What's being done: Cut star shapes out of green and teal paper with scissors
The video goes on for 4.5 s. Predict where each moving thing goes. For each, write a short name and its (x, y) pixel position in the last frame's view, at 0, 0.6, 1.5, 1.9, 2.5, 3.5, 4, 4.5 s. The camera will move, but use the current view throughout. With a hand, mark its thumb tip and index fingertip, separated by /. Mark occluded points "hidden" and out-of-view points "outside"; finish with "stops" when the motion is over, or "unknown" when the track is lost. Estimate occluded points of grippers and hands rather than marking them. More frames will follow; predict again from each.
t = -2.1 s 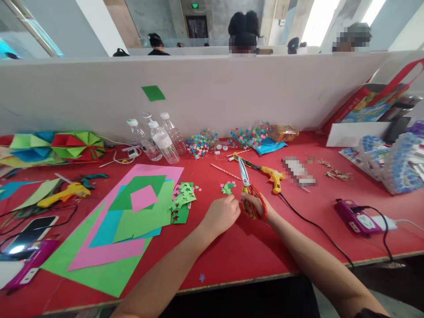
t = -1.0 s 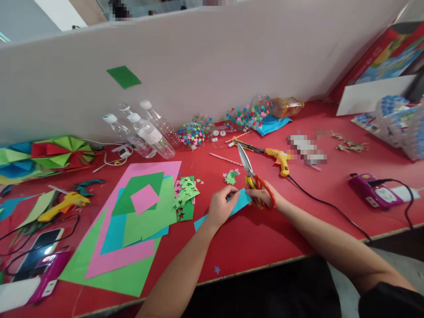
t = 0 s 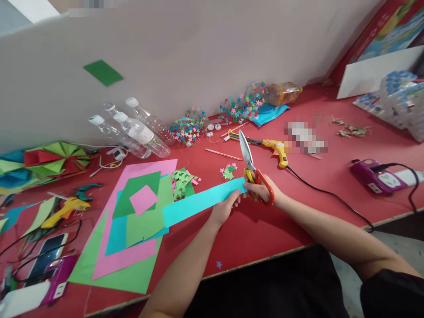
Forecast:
scissors with red and yellow handles: (252, 171) (258, 166) (247, 182) (245, 189) (242, 191) stops
teal paper strip: (204, 201) (210, 189) (181, 194) (172, 195) (179, 194) (177, 193) stops
left hand: (239, 189)/(238, 202) (241, 184)/(242, 193) (211, 175)/(214, 177) (203, 174)/(206, 176) (211, 176)/(215, 180) (211, 175)/(215, 181) stops
right hand: (242, 186)/(246, 183) (246, 178)/(251, 178) (242, 196)/(254, 191) (240, 202)/(254, 198) (240, 201)/(253, 206) (235, 202)/(250, 205) stops

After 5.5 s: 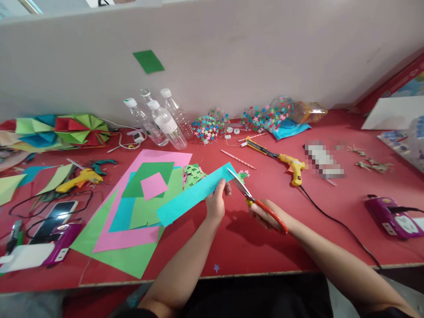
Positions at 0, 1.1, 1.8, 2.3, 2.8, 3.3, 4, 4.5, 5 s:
teal paper strip: (197, 193) (205, 205) (209, 207) (206, 204) (196, 174) (188, 174) (185, 162) (188, 163) (190, 163)
left hand: (223, 179)/(227, 188) (227, 180)/(231, 194) (229, 182)/(235, 193) (227, 180)/(232, 192) (218, 174)/(221, 183) (224, 174)/(224, 178) (217, 174)/(219, 183) stops

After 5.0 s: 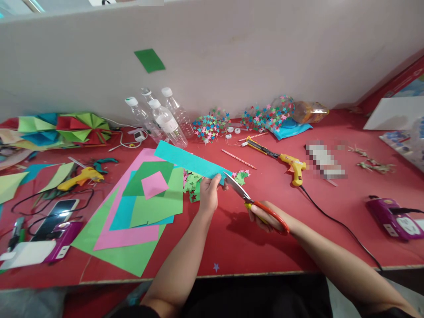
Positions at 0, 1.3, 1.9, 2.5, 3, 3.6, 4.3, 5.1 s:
teal paper strip: (191, 162) (203, 157) (207, 148) (209, 148) (206, 148) (202, 160) (204, 152) (199, 164)

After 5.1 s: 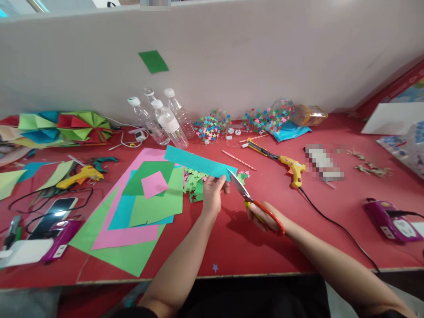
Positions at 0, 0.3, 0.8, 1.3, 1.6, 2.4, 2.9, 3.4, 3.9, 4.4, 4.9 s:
teal paper strip: (200, 164) (201, 169) (203, 170) (203, 169) (201, 161) (232, 140) (242, 142) (244, 145) (246, 146) (248, 150) (249, 152)
right hand: (248, 203)/(252, 220) (248, 203)/(250, 220) (247, 202)/(250, 219) (244, 203)/(252, 218) (245, 204)/(254, 217) (242, 208)/(252, 219) (247, 209)/(255, 221) (250, 211)/(258, 222) (250, 212)/(260, 221) (247, 209)/(256, 219) (246, 209)/(257, 218)

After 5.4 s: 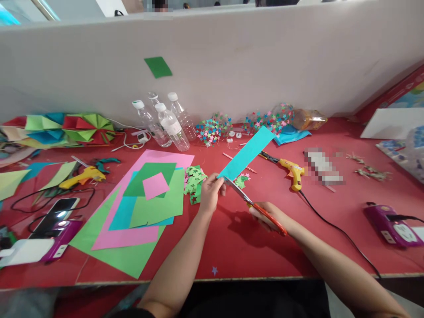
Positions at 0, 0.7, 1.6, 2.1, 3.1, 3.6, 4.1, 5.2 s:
teal paper strip: (247, 155) (224, 145) (221, 148) (226, 145) (250, 152) (257, 162) (260, 176) (261, 191)

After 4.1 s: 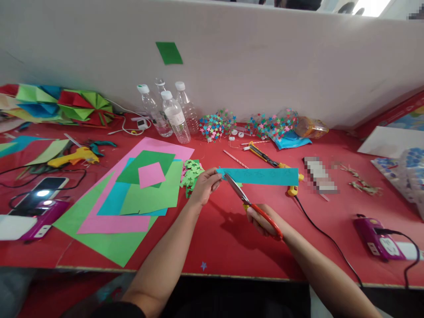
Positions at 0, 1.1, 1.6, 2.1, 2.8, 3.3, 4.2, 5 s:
teal paper strip: (260, 177) (259, 192) (258, 191) (256, 191) (256, 190) (259, 182) (261, 166) (258, 162)

